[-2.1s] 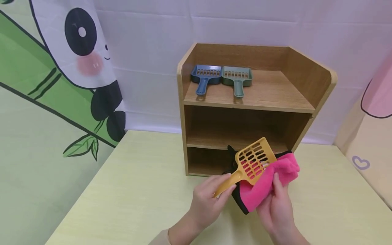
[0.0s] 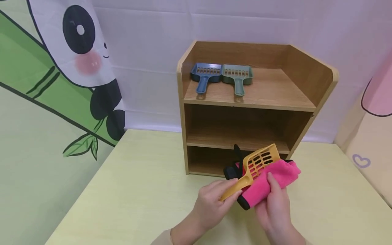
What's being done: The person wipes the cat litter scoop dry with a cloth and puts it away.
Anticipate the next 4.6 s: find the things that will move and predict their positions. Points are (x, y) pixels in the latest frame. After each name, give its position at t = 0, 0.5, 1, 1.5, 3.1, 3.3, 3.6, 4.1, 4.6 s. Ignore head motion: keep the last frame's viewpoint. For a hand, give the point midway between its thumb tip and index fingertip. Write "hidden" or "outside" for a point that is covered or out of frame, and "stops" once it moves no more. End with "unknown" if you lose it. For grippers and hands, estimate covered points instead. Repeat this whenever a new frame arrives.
yellow cat litter scoop: (255, 167) (247, 170) (247, 191) (253, 219) (276, 96) (278, 91) (284, 90) (285, 83) hidden
pink cloth with black trim: (265, 180) (272, 174) (273, 180) (262, 204) (285, 211) (284, 212) (287, 213) (289, 214) (291, 213)
left hand: (235, 186) (225, 183) (222, 192) (226, 206) (254, 108) (265, 103) (274, 113) (282, 104) unknown
right hand: (269, 164) (267, 157) (259, 171) (243, 195) (282, 195) (285, 193) (289, 194) (297, 198) unknown

